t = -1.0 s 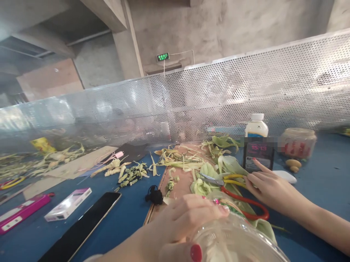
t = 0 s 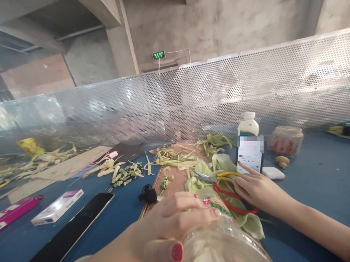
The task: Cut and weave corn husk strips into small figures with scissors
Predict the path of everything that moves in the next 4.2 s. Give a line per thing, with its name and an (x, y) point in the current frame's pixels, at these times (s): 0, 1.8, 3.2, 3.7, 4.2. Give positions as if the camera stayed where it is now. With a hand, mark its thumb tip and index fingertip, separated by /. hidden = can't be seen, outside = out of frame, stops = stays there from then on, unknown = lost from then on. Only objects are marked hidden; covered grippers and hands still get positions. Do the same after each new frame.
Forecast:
clear plastic cup with straw: (223, 246) (228, 251) (228, 255) (229, 256) (230, 252)
left hand: (194, 247)/(214, 215) (191, 259)/(219, 221) outside/(231, 237) outside/(228, 236) outside/(227, 231)
right hand: (235, 183)/(240, 190) (234, 190)/(243, 197) stops

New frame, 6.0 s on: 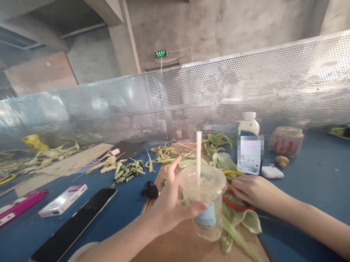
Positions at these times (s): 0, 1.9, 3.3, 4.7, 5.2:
scissors with red and yellow handles: (231, 188) (231, 188) (231, 188) (231, 172) (252, 173)
right hand: (231, 187)/(239, 194) (232, 183)/(235, 190) (235, 185)/(235, 190) (234, 174)/(232, 162) (245, 171)/(246, 161)

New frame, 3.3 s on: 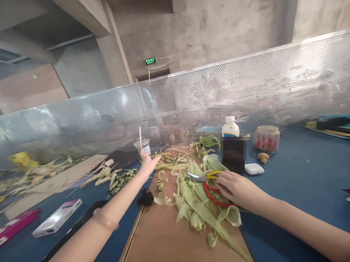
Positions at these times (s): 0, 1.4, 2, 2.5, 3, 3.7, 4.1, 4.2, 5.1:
scissors with red and yellow handles: (211, 183) (215, 174) (232, 172) (251, 189) (275, 209) (265, 207) stops
curled green husk scrap: hidden hidden hidden hidden (212, 166) (217, 166) (213, 151) (210, 151) hidden
left hand: (160, 156)/(144, 149) (177, 188)/(175, 192) (174, 197)/(176, 197) (169, 185)/(171, 188) (167, 176)/(168, 178) (170, 184)/(172, 186) (170, 181)/(173, 175) (173, 181)/(176, 179) (153, 173)/(153, 174)
right hand: (219, 185)/(220, 190) (219, 176)/(217, 164) (228, 172)/(228, 162) unknown

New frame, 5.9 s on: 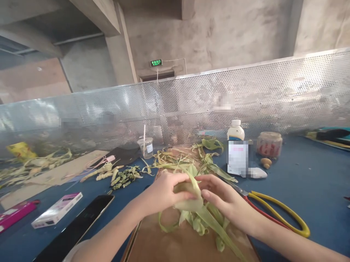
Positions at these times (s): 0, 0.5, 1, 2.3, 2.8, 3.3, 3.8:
scissors with red and yellow handles: (267, 208) (267, 208) (267, 208) (267, 208) (267, 208) (266, 207) outside
wide pale green corn husk: (190, 194) (198, 207) (202, 209) (189, 218) (195, 235) (180, 210) (150, 203)
long narrow green husk piece: hidden (182, 182) (201, 158) hidden hidden hidden hidden
left hand: (196, 198)/(196, 193) (201, 211)/(200, 202) (201, 209)/(199, 209) (160, 190)/(162, 178) (204, 240)/(202, 216) (185, 225)/(185, 198) (154, 208)/(154, 190)
right hand: (202, 193)/(196, 183) (203, 193)/(203, 200) (216, 170)/(222, 182) (228, 231)/(210, 211) (221, 243)/(211, 216) (261, 205)/(277, 212) outside

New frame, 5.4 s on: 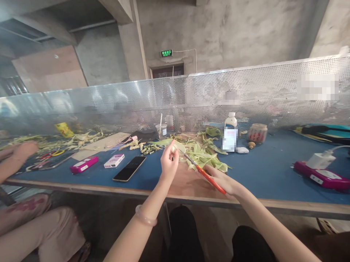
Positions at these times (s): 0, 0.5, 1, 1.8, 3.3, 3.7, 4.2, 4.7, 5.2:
scissors with red and yellow handles: (206, 174) (205, 175) (206, 175) (205, 176) (264, 175) stops
wide pale green corn husk: (174, 147) (175, 146) (177, 147) (180, 148) (218, 164) (249, 131) (219, 147) (215, 160) (216, 160)
thin pale corn husk strip: hidden hidden hidden hidden (184, 180) (186, 176) (188, 173) stops
left hand: (177, 151)/(174, 141) (177, 152)/(174, 141) (179, 153)/(176, 142) (183, 155)/(178, 142) (181, 187)/(190, 162) (143, 157)/(144, 142) (186, 170)/(190, 164) (177, 158)/(176, 154) (162, 141)/(160, 143)
right hand: (200, 172)/(209, 177) (200, 171)/(206, 177) (200, 171)/(204, 177) (200, 170)/(204, 176) (222, 162)/(225, 165) (260, 137)/(263, 142) (220, 152)/(221, 157) (215, 164)/(219, 171) (216, 165)/(222, 172)

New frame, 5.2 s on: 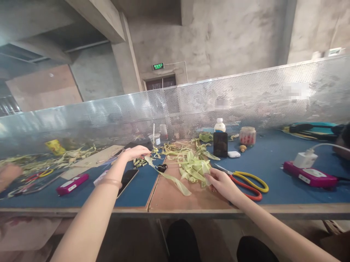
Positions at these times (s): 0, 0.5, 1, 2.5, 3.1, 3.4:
wide pale green corn husk: (206, 169) (204, 161) (202, 173) (182, 141) (194, 162) (194, 155)
thin pale corn husk strip: (175, 180) (175, 180) (175, 180) (181, 189) (189, 193) (188, 175)
left hand: (153, 153)/(151, 155) (185, 141)/(186, 142) (143, 156)/(141, 158) (186, 196)/(189, 195) (190, 187)/(192, 180) (188, 172)/(188, 163)
right hand: (205, 174)/(212, 180) (205, 167)/(206, 173) (201, 177)/(201, 182) (191, 143)/(190, 147) (197, 161)/(198, 161) (199, 159)/(199, 157)

